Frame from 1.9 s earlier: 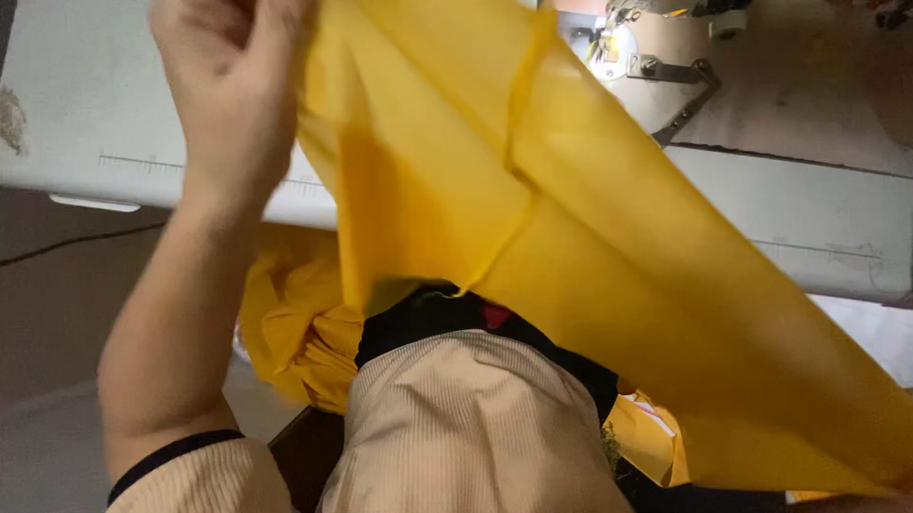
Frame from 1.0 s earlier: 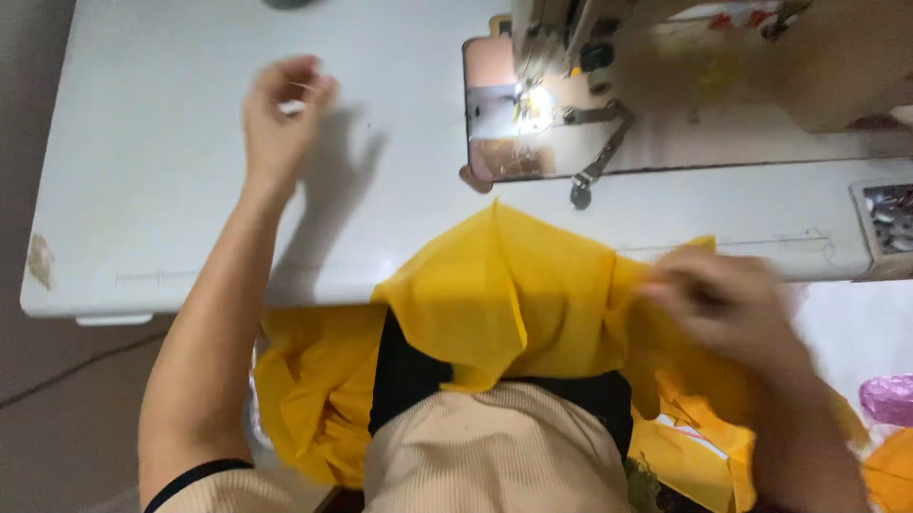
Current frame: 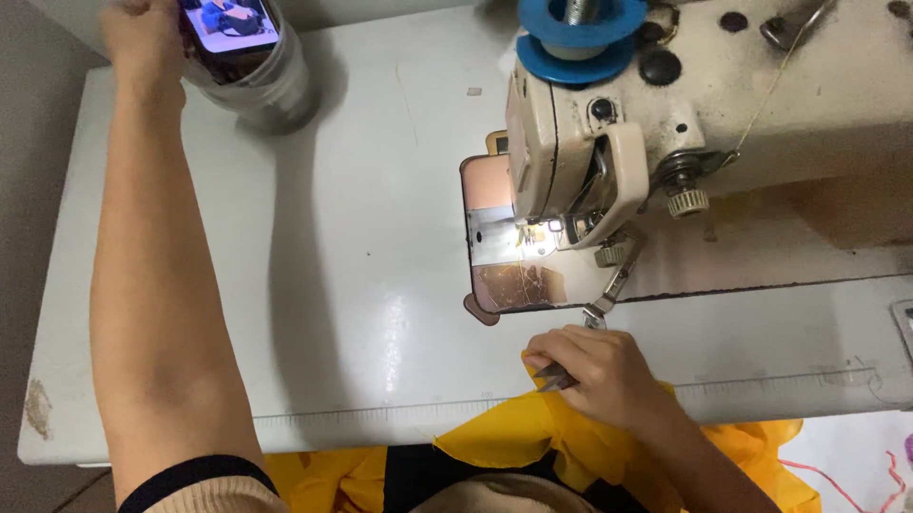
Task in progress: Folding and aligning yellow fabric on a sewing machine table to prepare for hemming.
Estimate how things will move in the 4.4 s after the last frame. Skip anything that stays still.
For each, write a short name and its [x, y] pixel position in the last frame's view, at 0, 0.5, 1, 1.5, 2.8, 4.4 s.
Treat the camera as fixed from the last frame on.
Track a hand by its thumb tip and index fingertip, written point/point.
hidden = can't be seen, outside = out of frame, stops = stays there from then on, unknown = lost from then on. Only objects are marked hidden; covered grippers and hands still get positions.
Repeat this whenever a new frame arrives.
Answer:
yellow fabric piece: [542, 430] [544, 435] [547, 437] [547, 436] [545, 436] [561, 358]
smartphone with lit screen: [228, 20] [220, 7] [206, 11] [222, 26] [233, 46] [233, 46]
left hand: outside/[142, 23] outside [179, 22]/[176, 18] [193, 36]/[190, 39] [426, 238]/[424, 211] outside/[502, 351]
right hand: [563, 354]/[539, 361] [559, 356]/[541, 363] [568, 359]/[545, 364] [569, 354]/[545, 363] [565, 359]/[539, 364] [677, 450]/[696, 447]

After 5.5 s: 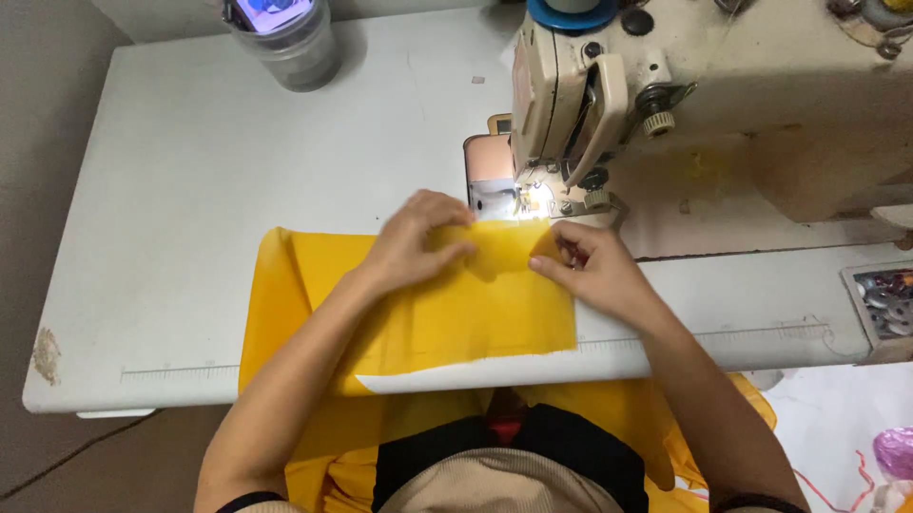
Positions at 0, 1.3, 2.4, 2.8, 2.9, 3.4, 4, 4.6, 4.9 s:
yellow fabric piece: [414, 321] [391, 273] [368, 265] [357, 262] [356, 263] [349, 261] [358, 267] [367, 273] [368, 263]
dark red thread snips: [569, 254] [572, 259] [564, 264] [575, 265] [573, 270] [544, 313] [551, 348] [554, 336] [554, 331]
left hand: [481, 251]/[476, 227] [518, 234]/[517, 234] [486, 197]/[490, 205] [452, 178]/[461, 185] [451, 175]/[460, 183] [483, 200]/[480, 197] [515, 233]/[497, 209] [519, 248]/[520, 228] [522, 239]/[523, 223]
right hand: [530, 269]/[536, 258] [524, 259]/[534, 228] [529, 252]/[529, 234] [533, 253]/[531, 250] [530, 260]/[526, 257] [522, 294]/[514, 288] [542, 328]/[531, 329] [558, 310]/[529, 311] [561, 305]/[530, 304]

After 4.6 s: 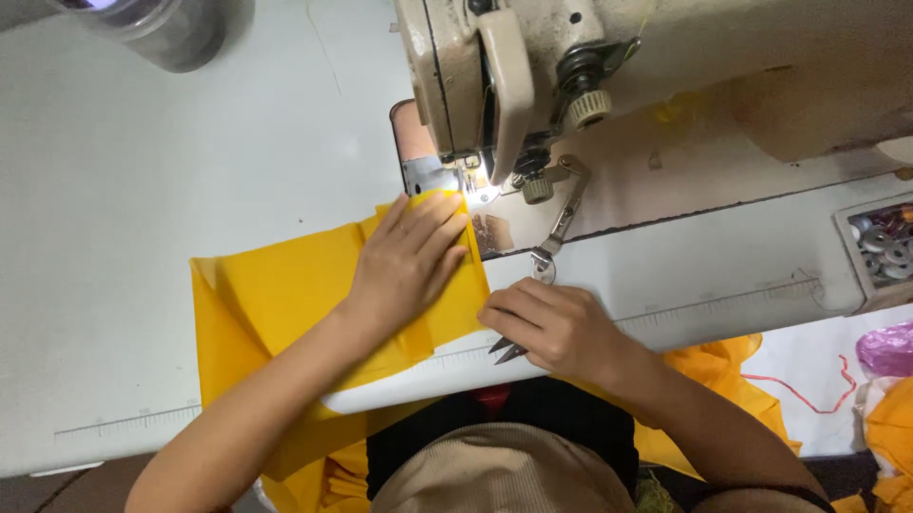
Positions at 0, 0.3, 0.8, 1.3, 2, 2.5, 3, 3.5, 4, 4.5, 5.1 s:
yellow fabric piece: [285, 306] [287, 292] [282, 288] [284, 288] [283, 280] [275, 259] [268, 231] [265, 215] [342, 307] [450, 381] [441, 341]
dark red thread snips: [514, 346] [513, 340] [512, 334] [516, 328] [512, 306] [506, 289] [502, 263] [497, 277] [512, 283] [528, 289] [520, 255]
left hand: [468, 242]/[466, 217] [470, 230]/[470, 209] [467, 226]/[467, 201] [467, 227]/[469, 200] [465, 224]/[466, 202] [448, 191]/[439, 178] [429, 148]/[428, 142] [415, 99]/[420, 81] [372, 126]/[344, 126] [440, 297]/[428, 300] [479, 242]/[481, 235]
right hand: [514, 317]/[485, 318] [518, 310]/[485, 309] [511, 309]/[481, 303] [523, 305]/[487, 299] [507, 281]/[487, 292] [506, 253]/[478, 267] [496, 242]/[476, 240] [492, 275]/[467, 253] [454, 445]/[447, 431] [486, 312]/[486, 274] [493, 250]/[489, 244]

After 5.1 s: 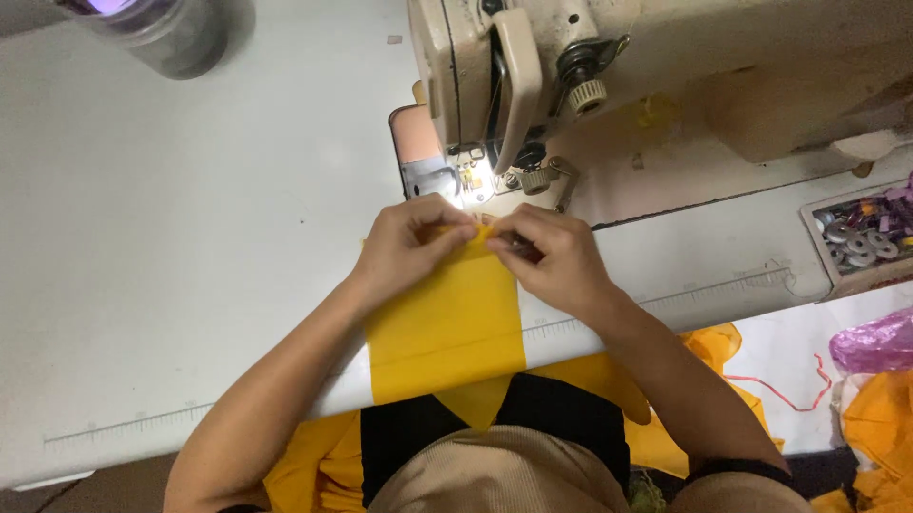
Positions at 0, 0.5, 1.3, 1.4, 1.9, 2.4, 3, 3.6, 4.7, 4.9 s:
yellow fabric piece: [445, 331] [444, 324] [445, 326] [445, 324] [448, 327] [449, 322] [452, 326] [452, 316] stops
dark red thread snips: [519, 247] [505, 255] [508, 261] [530, 247] [510, 263] [505, 258] [489, 272] [490, 250] [542, 247] [539, 261]
metal swing-arm hemmer attachment: [565, 195] [565, 195] [565, 195] [565, 195] [565, 195] [565, 195] [565, 195] hidden hidden [537, 218]
left hand: [481, 235]/[481, 229] [457, 224]/[454, 197] [467, 238]/[468, 231] [468, 237]/[468, 232] [471, 230]/[469, 228] [462, 217]/[456, 220] [461, 215]/[463, 213] [444, 208]/[460, 188] [458, 232]/[462, 228] [468, 251]/[484, 235]
right hand: [494, 243]/[490, 236] [488, 250]/[484, 244] [478, 247]/[468, 226] [484, 238]/[479, 216] [478, 242]/[471, 233] [481, 244]/[476, 235] [484, 258]/[476, 244] [488, 245]/[474, 218] [524, 234]/[525, 214] [519, 265]/[514, 238]

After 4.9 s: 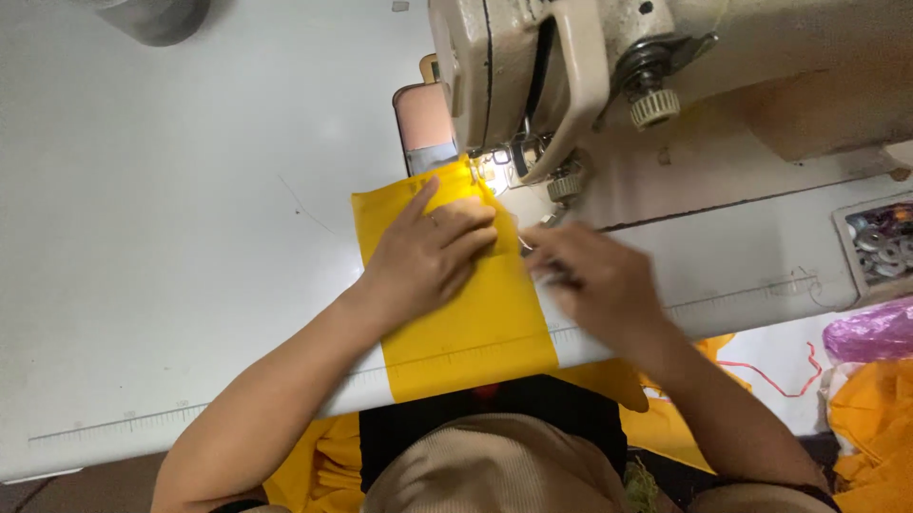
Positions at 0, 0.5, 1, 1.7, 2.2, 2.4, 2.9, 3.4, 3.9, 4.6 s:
yellow fabric piece: [464, 313] [461, 320] [466, 283] [457, 281] [453, 282] [453, 274] [451, 276] [441, 286] [437, 292] [450, 322]
dark red thread snips: [553, 265] [539, 319] [559, 240] [546, 209] hidden hidden hidden hidden [547, 348] [550, 399]
metal swing-arm hemmer attachment: [553, 218] [529, 219] [538, 230] [514, 196] [539, 174] [550, 164] [564, 173] [529, 185] stops
left hand: [477, 250]/[495, 234] [468, 234]/[487, 210] [507, 307]/[524, 287] [500, 302]/[518, 282] [436, 116]/[437, 95] [436, 102]/[444, 117] [430, 100]/[434, 122] [396, 125]/[396, 113] [492, 319]/[491, 276] [490, 277]/[487, 252]
right hand: [532, 268]/[528, 239] [521, 308]/[514, 279] [539, 247]/[551, 222] [501, 195]/[547, 185] [607, 163]/[621, 151] [614, 147]/[623, 130] [594, 163]/[593, 113] [591, 185]/[618, 167] [513, 352]/[520, 316] [519, 406]/[508, 398]

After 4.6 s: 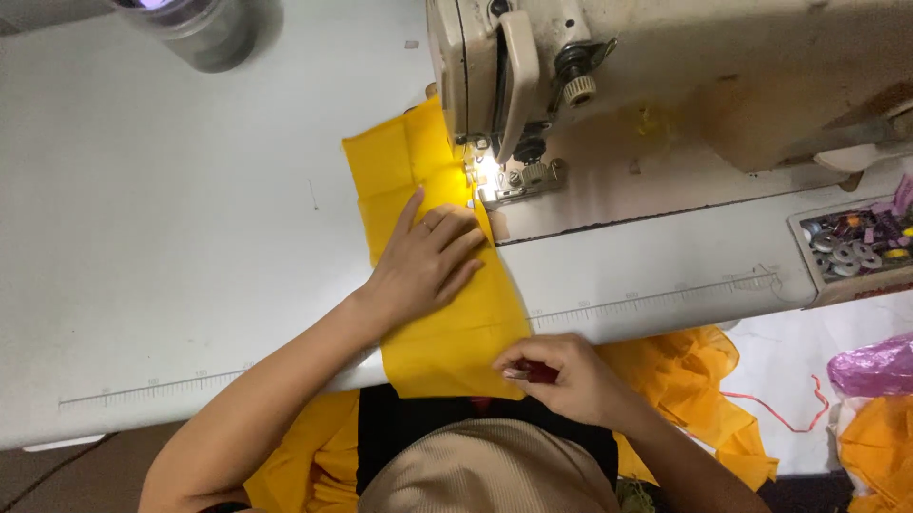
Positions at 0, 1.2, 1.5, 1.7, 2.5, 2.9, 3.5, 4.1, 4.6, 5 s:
yellow fabric piece: [442, 299] [413, 225] [411, 221] [408, 213] [407, 210] [406, 211] [399, 222] [396, 228] [392, 230] [383, 233]
left hand: [479, 261]/[477, 239] [489, 267]/[477, 245] [492, 289]/[480, 246] [486, 265]/[475, 241] [488, 258]/[479, 235] [495, 288]/[487, 250] [504, 290]/[487, 242] [502, 315]/[485, 257] [499, 299]/[486, 257] [490, 263]/[484, 243]
right hand: [504, 378]/[494, 370] [509, 383]/[499, 376] [514, 380]/[501, 378] [511, 381]/[501, 380] [518, 379]/[501, 377] [519, 384]/[499, 374] stops

